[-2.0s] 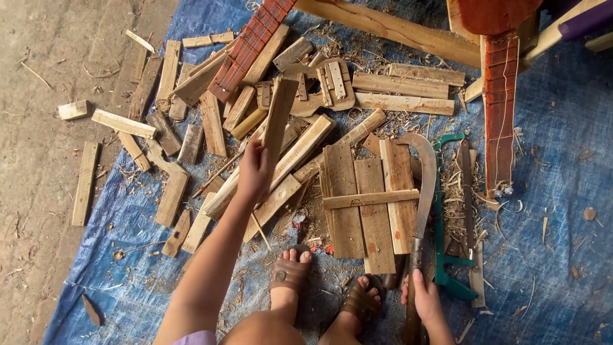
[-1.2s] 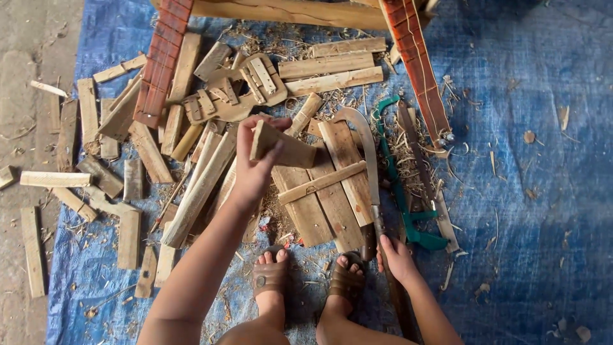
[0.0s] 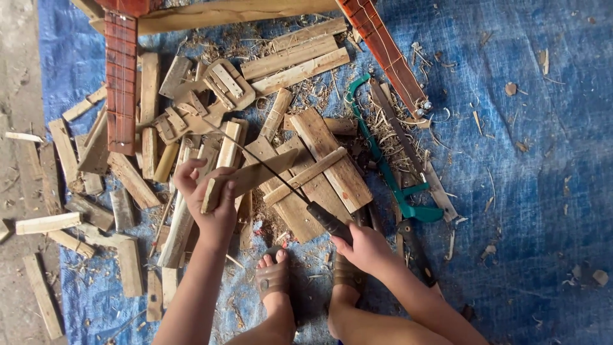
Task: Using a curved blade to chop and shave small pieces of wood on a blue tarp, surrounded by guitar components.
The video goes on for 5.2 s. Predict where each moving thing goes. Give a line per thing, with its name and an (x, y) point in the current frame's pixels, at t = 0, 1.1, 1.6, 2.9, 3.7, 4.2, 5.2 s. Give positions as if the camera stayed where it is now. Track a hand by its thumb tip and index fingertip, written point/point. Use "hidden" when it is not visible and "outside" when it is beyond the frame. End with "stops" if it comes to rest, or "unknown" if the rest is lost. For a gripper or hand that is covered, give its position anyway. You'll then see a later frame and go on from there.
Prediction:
long-handled curved blade: (316, 211) (320, 212) (314, 215) (308, 215) (313, 216) (312, 212) (332, 207)
long pale wooden plank: (251, 176) (257, 178) (238, 174) (241, 166) (234, 161) (232, 156) (243, 169)
left hand: (237, 178)/(234, 170) (251, 181)/(248, 172) (235, 178)/(207, 169) (236, 166)/(193, 165) (229, 152)/(187, 151) (227, 147)/(181, 145) (241, 172)/(205, 159)
right hand: (333, 242)/(347, 232) (332, 237)/(339, 240) (332, 241)/(341, 243) (325, 247)/(340, 233) (329, 249)/(346, 236) (327, 246)/(345, 234) (341, 226)/(352, 227)

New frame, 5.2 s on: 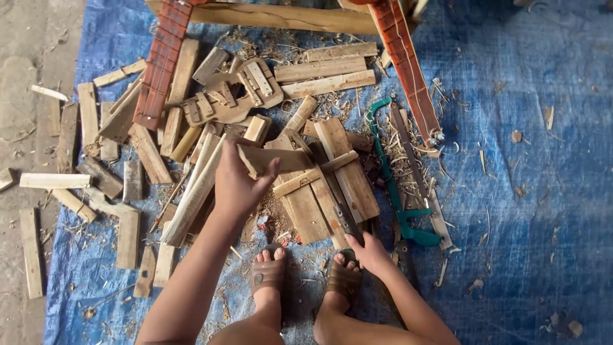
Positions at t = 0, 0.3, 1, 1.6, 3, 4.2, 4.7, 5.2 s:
long-handled curved blade: (342, 216) (348, 216) (360, 205) (364, 202) (358, 209) (351, 209) (391, 198) (411, 206)
long pale wooden plank: (274, 160) (236, 169) (194, 165) stops
short flat wooden slat: hidden (230, 218) (230, 218) (230, 218) (233, 201) (241, 191) (269, 170) (358, 200)
left hand: (279, 161)/(248, 142) (202, 172)/(194, 152) (147, 211)/(163, 205) (180, 210)/(179, 214) (217, 199)/(214, 204) (240, 211)/(229, 204) (267, 186)/(267, 174) (355, 221)/(354, 195)
right hand: (349, 236)/(358, 239) (352, 239)/(353, 250) (355, 226)/(358, 239) (354, 221)/(357, 233) (350, 225)/(353, 238) (353, 229)/(368, 221) (396, 221)/(409, 216) (421, 225)/(436, 221)

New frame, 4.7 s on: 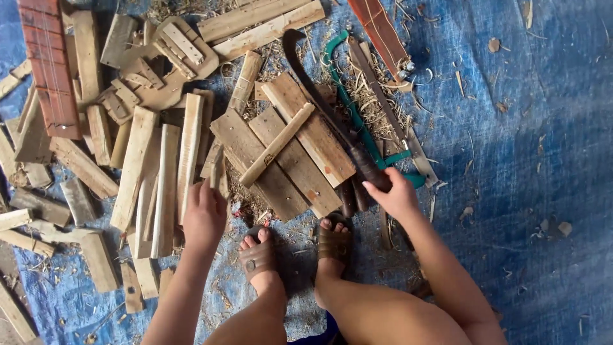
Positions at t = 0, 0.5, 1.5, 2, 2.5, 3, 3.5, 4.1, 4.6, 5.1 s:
long-handled curved blade: (358, 153) (385, 153) (382, 161) stops
short flat wooden slat: (213, 171) (324, 172) (324, 178) (304, 195) (309, 181) (313, 179) stops
wooden-handled awl: (360, 195) (360, 195) (347, 190) (380, 201) (370, 195) (357, 185) (351, 177) (349, 174) (358, 186) (355, 192)
left hand: (215, 191)/(211, 177) (324, 197)/(317, 170) (315, 205)/(305, 169) (291, 213)/(286, 179) (307, 194)/(287, 167) stops
right hand: (366, 186)/(379, 175) (393, 178)/(407, 170) (342, 203)/(353, 198) (388, 221)/(393, 206) (379, 206)/(371, 184) (369, 193)/(361, 174) (372, 179)/(356, 167) (372, 178)/(349, 162) (356, 189)/(363, 177) (352, 201)/(360, 187)

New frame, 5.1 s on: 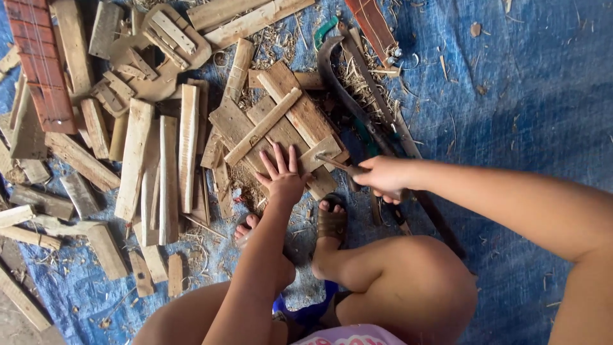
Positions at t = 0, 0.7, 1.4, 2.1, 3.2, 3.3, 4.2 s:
short flat wooden slat: (315, 157) (316, 156) (313, 150) stops
wooden-handled awl: (358, 172) (362, 181) (357, 180) (358, 168) (338, 144) (338, 146) (362, 161)
right hand: (357, 181)/(363, 167) (358, 173)/(361, 179) (356, 173)/(353, 177) (373, 182)/(363, 157) (351, 154)/(346, 136) (356, 155)/(347, 141) (357, 156)/(363, 152)

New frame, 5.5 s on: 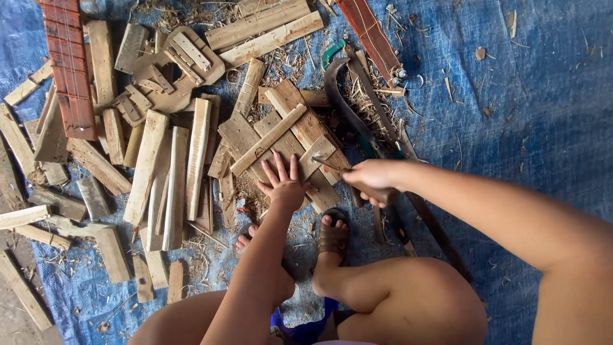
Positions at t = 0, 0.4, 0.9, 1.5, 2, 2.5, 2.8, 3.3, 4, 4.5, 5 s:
wooden-handled awl: (352, 176) (348, 183) (339, 209) (360, 168) (359, 162) (346, 161) (345, 159) (354, 164) (352, 177) (348, 168) (355, 184)
right hand: (345, 171)/(353, 176) (348, 193)/(351, 184) (344, 212)/(339, 207) (367, 178)/(368, 166) (369, 168)/(371, 155) (354, 165)/(358, 155) (360, 167)/(351, 149) (352, 167)/(362, 169) (344, 166)/(352, 173) (349, 173)/(354, 174) (349, 170)/(355, 183)

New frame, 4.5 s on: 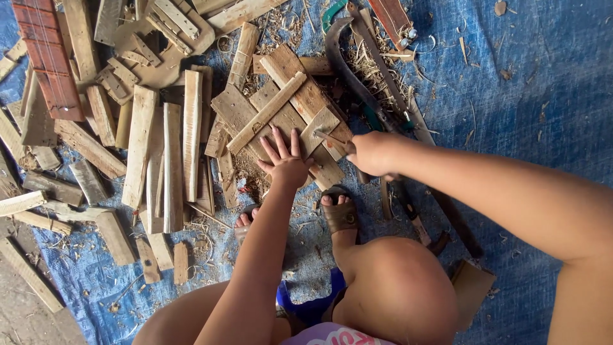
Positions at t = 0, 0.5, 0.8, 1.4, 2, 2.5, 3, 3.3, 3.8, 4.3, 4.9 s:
wooden-handled awl: (351, 149) (359, 165) (360, 150) (368, 149) (353, 138) (345, 132) (354, 148) (354, 134) (359, 157) (353, 154) (405, 135)
right hand: (353, 155)/(358, 154) (353, 151)/(360, 164) (370, 161)/(363, 137) (380, 159)/(378, 148) (357, 146)/(367, 140) (349, 139)/(357, 122) (352, 153)/(371, 159) (360, 143)/(367, 129) (355, 156)/(367, 158) (351, 162)/(363, 156) (414, 146)/(394, 131)

